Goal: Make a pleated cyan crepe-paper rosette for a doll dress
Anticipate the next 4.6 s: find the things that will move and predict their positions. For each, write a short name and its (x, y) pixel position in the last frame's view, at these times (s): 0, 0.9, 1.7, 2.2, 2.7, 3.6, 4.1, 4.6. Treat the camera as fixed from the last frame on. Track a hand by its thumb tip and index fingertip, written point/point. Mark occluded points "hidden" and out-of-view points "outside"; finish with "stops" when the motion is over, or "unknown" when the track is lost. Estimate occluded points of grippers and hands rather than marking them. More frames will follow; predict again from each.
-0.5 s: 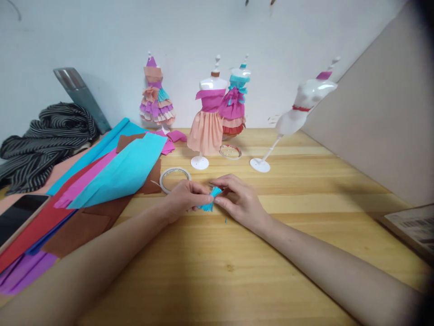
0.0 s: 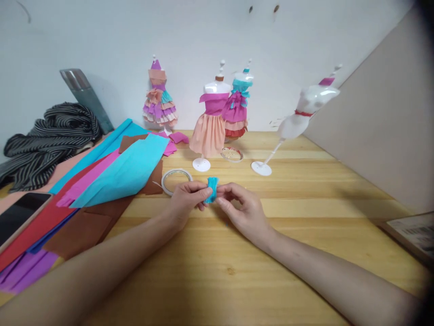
left hand: (216, 190)/(213, 197) (219, 196)/(217, 202) (223, 199)/(220, 207) (222, 203)/(214, 208) (218, 200)/(217, 193) (215, 204)/(216, 205) (213, 200)/(211, 206) (210, 203)/(208, 204)
right hand: (218, 197)/(217, 197) (219, 198)/(217, 207) (218, 201)/(220, 207) (222, 202)/(219, 210) (222, 198)/(222, 205) (219, 200)/(217, 205) (217, 199)/(220, 208) (215, 199)/(216, 205)

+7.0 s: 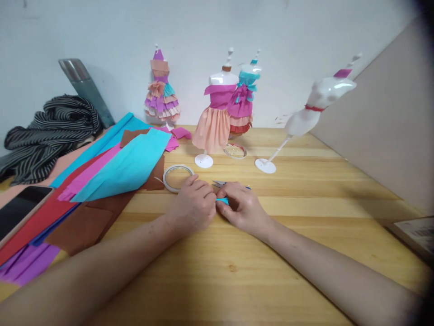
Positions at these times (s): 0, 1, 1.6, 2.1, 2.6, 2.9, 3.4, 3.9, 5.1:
small pleated cyan crepe paper: (221, 201) (173, 124) (195, 186) (199, 182) (209, 185) (206, 181) (199, 188) (190, 186) (195, 176)
white tape roll: (178, 178) (177, 180) (219, 185) (218, 185) (222, 182) (224, 182) (219, 181) (218, 179) (220, 184)
left hand: (213, 201)/(214, 202) (170, 133)/(175, 137) (189, 184)/(203, 189) (197, 184)/(197, 189) (205, 191)/(203, 195) (204, 189)/(202, 192) (198, 195)/(192, 197) (185, 190)/(177, 193) (193, 182)/(191, 185)
right hand: (220, 200)/(221, 205) (188, 189)/(176, 188) (233, 199)/(219, 196) (230, 198)/(216, 194) (232, 193)/(219, 188) (235, 193)/(220, 190) (229, 194)/(218, 190) (233, 190)/(217, 187) (239, 187)/(231, 189)

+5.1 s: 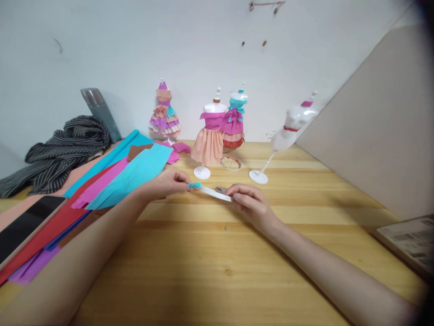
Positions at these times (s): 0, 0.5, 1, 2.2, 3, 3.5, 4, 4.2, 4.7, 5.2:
small pleated cyan crepe paper: (195, 186) (196, 185) hidden (208, 191) (213, 199) (215, 207) (213, 202) (213, 205) stops
white tape roll: (216, 193) (212, 196) (210, 195) (218, 198) (217, 193) (223, 193) (224, 191) (227, 190) (231, 186) (226, 192)
right hand: (233, 196)/(227, 198) (231, 197)/(222, 201) (224, 206)/(221, 206) (223, 204)/(217, 187) (221, 203)/(215, 193) (224, 198)/(219, 192) (221, 201)/(214, 194) (224, 199)/(216, 193) (228, 195)/(221, 190) (222, 201)/(215, 196)

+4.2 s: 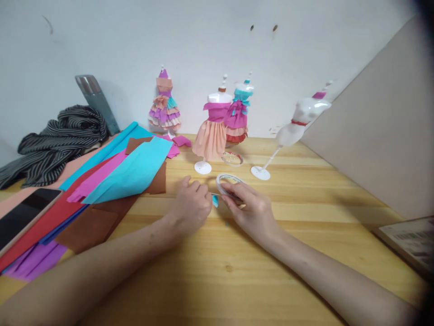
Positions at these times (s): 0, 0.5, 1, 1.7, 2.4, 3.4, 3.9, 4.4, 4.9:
small pleated cyan crepe paper: (214, 201) (214, 200) (214, 202) (209, 193) (209, 185) (216, 188) stops
white tape roll: (230, 186) (234, 182) (228, 188) (226, 189) (220, 189) (224, 191) (224, 194) (222, 196) (221, 200)
left hand: (207, 199)/(204, 202) (208, 198)/(207, 198) (208, 200)/(205, 203) (201, 196)/(201, 202) (199, 186)/(200, 196) (206, 184)/(209, 190) (205, 184)/(209, 191) (205, 186)/(207, 192) (207, 189)/(206, 196)
right hand: (226, 195)/(218, 188) (231, 191)/(223, 186) (223, 197)/(216, 191) (215, 200)/(208, 195) (215, 198)/(213, 200) (217, 200)/(217, 206) (216, 202)/(215, 206) (218, 203)/(215, 207) (217, 207)/(218, 212)

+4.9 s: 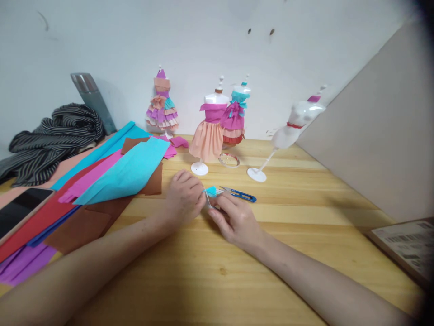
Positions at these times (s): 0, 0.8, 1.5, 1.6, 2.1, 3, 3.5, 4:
small pleated cyan crepe paper: (211, 192) (212, 196) (217, 200) (218, 201) (214, 200) stops
left hand: (203, 190)/(201, 197) (204, 192)/(205, 197) (208, 198)/(211, 198) (208, 198)/(210, 198) (208, 200)/(212, 196) (207, 201)/(209, 203) stops
right hand: (212, 208)/(213, 213) (218, 202)/(212, 192) (218, 201)/(213, 204) (218, 201)/(215, 205) (219, 201)/(217, 206) (215, 201)/(212, 205) stops

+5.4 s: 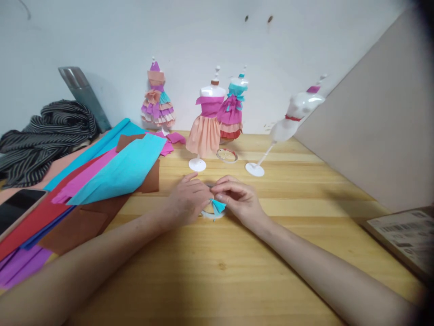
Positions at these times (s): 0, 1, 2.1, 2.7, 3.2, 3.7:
left hand: (207, 198)/(209, 204) (207, 202)/(204, 211) (211, 192)/(206, 197) (208, 191)/(204, 196) (209, 192)/(205, 199) (206, 193)/(210, 198)
right hand: (215, 195)/(213, 193) (216, 200)/(219, 205) (212, 186)/(213, 180) (217, 189)/(218, 194) (216, 186)/(215, 192) (214, 187)/(217, 186)

